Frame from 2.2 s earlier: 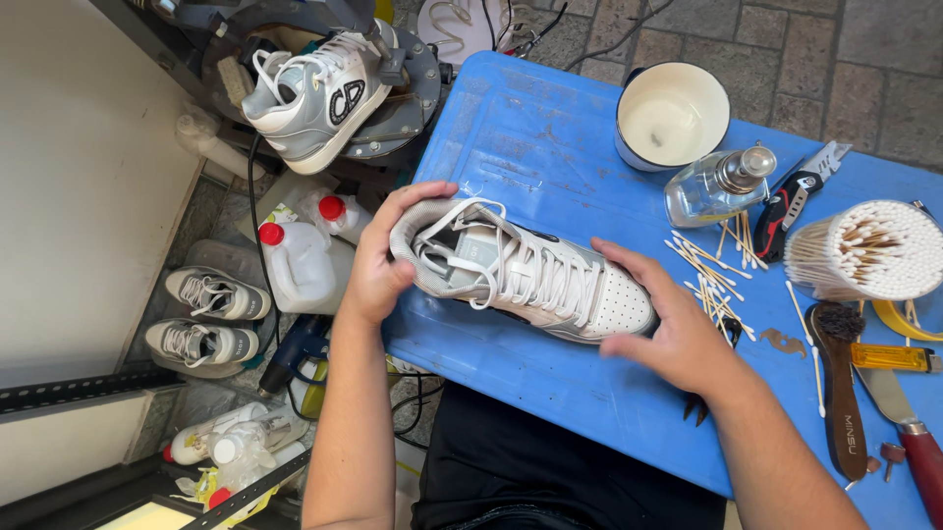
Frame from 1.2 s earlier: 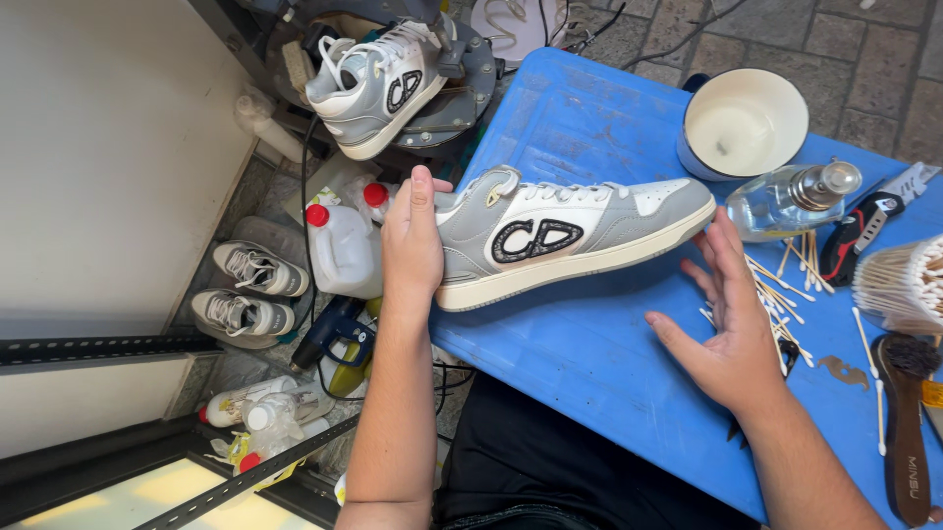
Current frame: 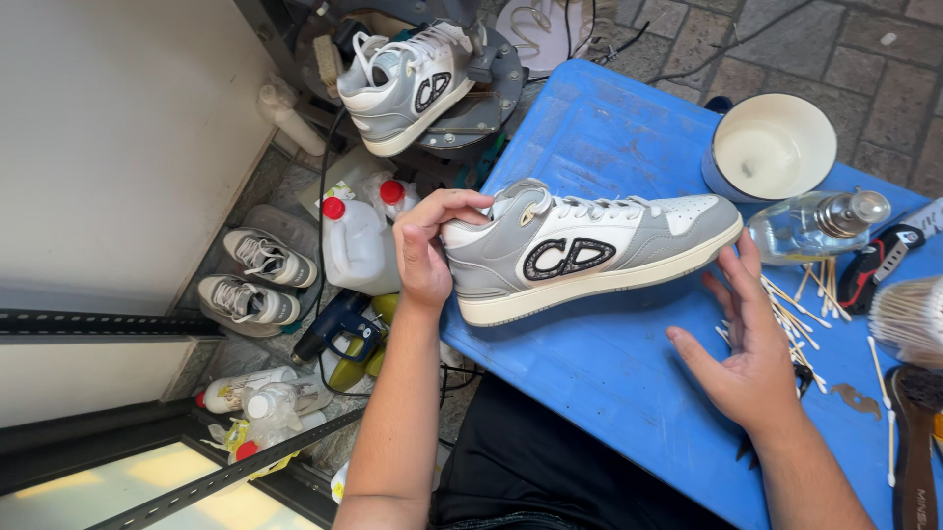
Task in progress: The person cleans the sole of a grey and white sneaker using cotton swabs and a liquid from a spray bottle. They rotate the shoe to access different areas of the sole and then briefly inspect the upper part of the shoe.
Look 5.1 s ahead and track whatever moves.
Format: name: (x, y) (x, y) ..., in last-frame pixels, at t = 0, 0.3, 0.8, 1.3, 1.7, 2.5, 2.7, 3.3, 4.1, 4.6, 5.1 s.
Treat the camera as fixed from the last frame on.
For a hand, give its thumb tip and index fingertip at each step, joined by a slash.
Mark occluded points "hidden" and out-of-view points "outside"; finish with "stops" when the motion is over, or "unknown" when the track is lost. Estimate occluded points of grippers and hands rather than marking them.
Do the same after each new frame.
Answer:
grey and white sneaker: (586, 250) (588, 250) (577, 231) (589, 282) (566, 288) (648, 243) (662, 227) (625, 238) (639, 279) (664, 271) (674, 271)
left hand: (399, 229)/(483, 202) (372, 240)/(473, 206) (529, 387)/(523, 312) (472, 377)/(483, 306) (387, 317)/(438, 252) (415, 103)/(542, 92) (470, 126)/(570, 77) (504, 131)/(602, 89) (537, 136)/(668, 127) (542, 189)/(575, 169) (605, 215)/(623, 192)
right hand: (673, 335)/(728, 247) (675, 333)/(732, 245) (677, 331)/(718, 251) (708, 312)/(733, 266) (647, 334)/(700, 247) (743, 365)/(777, 259) (728, 354)/(793, 260) (647, 374)/(694, 282) (696, 370)/(685, 290) (706, 397)/(713, 296) (700, 392)/(716, 295)

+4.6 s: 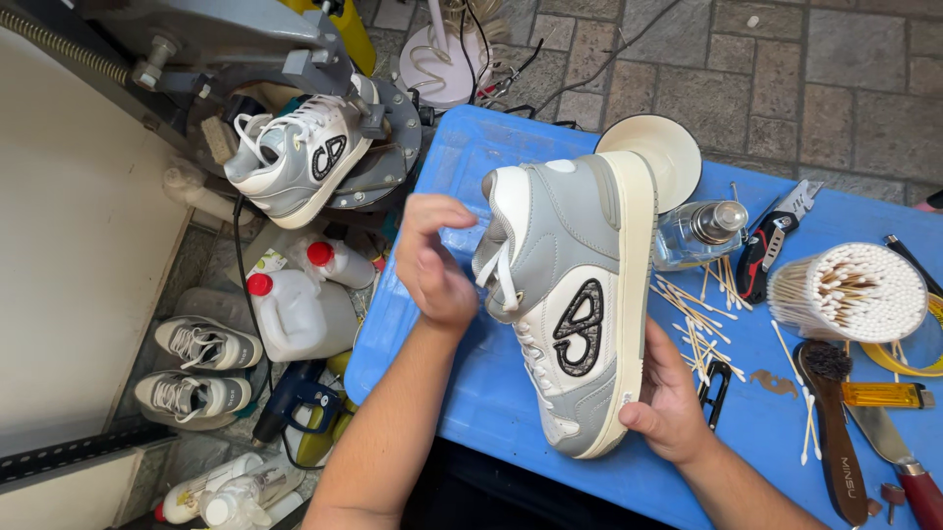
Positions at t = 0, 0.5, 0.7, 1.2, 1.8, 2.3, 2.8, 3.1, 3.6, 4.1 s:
grey and white sneaker: (575, 294) (574, 300) (573, 303) (542, 304) (527, 343) (530, 327) (542, 307) (549, 297) (560, 298) (559, 306)
left hand: (427, 251)/(463, 221) (487, 267)/(514, 233) (482, 266)/(509, 237) (476, 242)/(495, 237) (563, 277)/(553, 274) (487, 429)/(451, 323) (483, 392)/(451, 300) (493, 371)/(473, 295) (526, 332)/(485, 276) (525, 339)/(485, 282)
right hand: (629, 414)/(627, 308) (620, 412)/(628, 307) (617, 412)/(627, 306) (616, 396)/(608, 311) (614, 349)/(635, 279) (617, 344)/(640, 284) (629, 338)/(658, 285) (627, 337)/(661, 295) (619, 357)/(662, 307) (615, 366)/(663, 309)

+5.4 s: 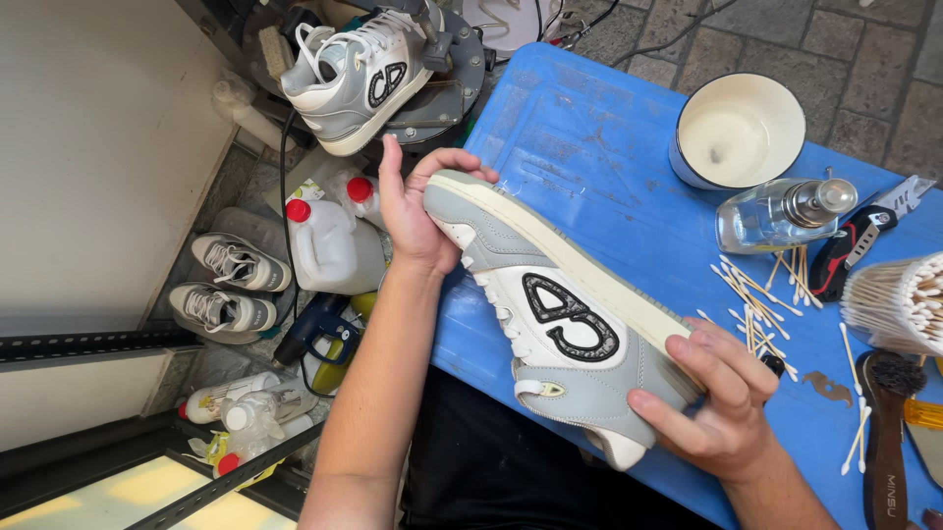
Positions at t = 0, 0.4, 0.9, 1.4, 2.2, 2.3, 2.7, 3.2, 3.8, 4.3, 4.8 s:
grey and white sneaker: (560, 312) (558, 315) (562, 317) (551, 300) (553, 314) (561, 318) (593, 300) (591, 279) (569, 301) (548, 307) (556, 292)
cotton swab: hidden hidden hidden hidden hidden hidden hidden hidden (748, 294) (779, 289) (895, 246)
left hand: (381, 143)/(465, 167) (377, 160)/(450, 181) (387, 172)/(452, 191) (455, 108)/(500, 142) (631, 140)/(596, 183) (635, 147)/(594, 179) (626, 298)/(587, 280) (694, 404)/(669, 354) (551, 411)/(539, 372) (565, 407)/(531, 341) (569, 353)/(521, 333)
right hand: (635, 375)/(631, 394) (641, 370)/(629, 395) (641, 362)/(630, 352) (586, 421)/(611, 331) (728, 329)/(734, 318) (732, 340)/(744, 331) (723, 352)/(730, 345) (726, 344)/(744, 333) (757, 310)/(757, 276) (776, 298)/(761, 273) (922, 245)/outside

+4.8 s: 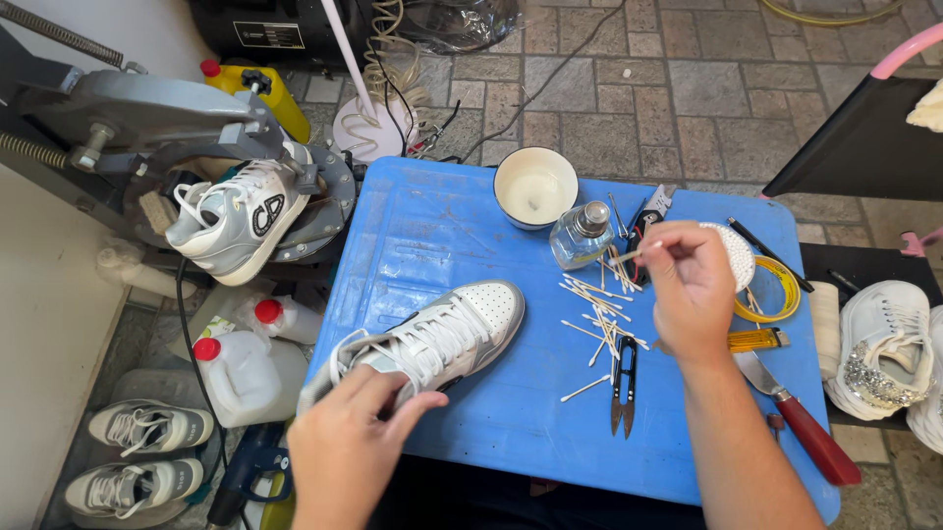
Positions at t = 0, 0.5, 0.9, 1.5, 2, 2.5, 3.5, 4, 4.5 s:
grey and white sneaker: (420, 350) (408, 371) (396, 358) (392, 352) (391, 350) (389, 355) (387, 343) (411, 343) (414, 347)
cotton swab: (637, 253) (627, 224) (627, 240) (515, 354) (492, 362) (505, 353) (541, 329) (522, 311) (499, 337)
left hand: (442, 398)/(400, 394) (372, 369)/(349, 362) (345, 329)/(330, 328) (321, 301)/(314, 328) (323, 297)/(316, 324) (320, 301)/(314, 325) (320, 288)/(323, 310) (359, 313)/(340, 323) (365, 316)/(343, 323)
right hand: (649, 249)/(660, 245) (645, 226)/(656, 230) (650, 249)/(661, 259) (522, 376)/(528, 360) (501, 376)/(502, 364) (507, 369)/(508, 360) (546, 342)/(538, 327) (526, 325)/(523, 308) (509, 351)/(505, 333)

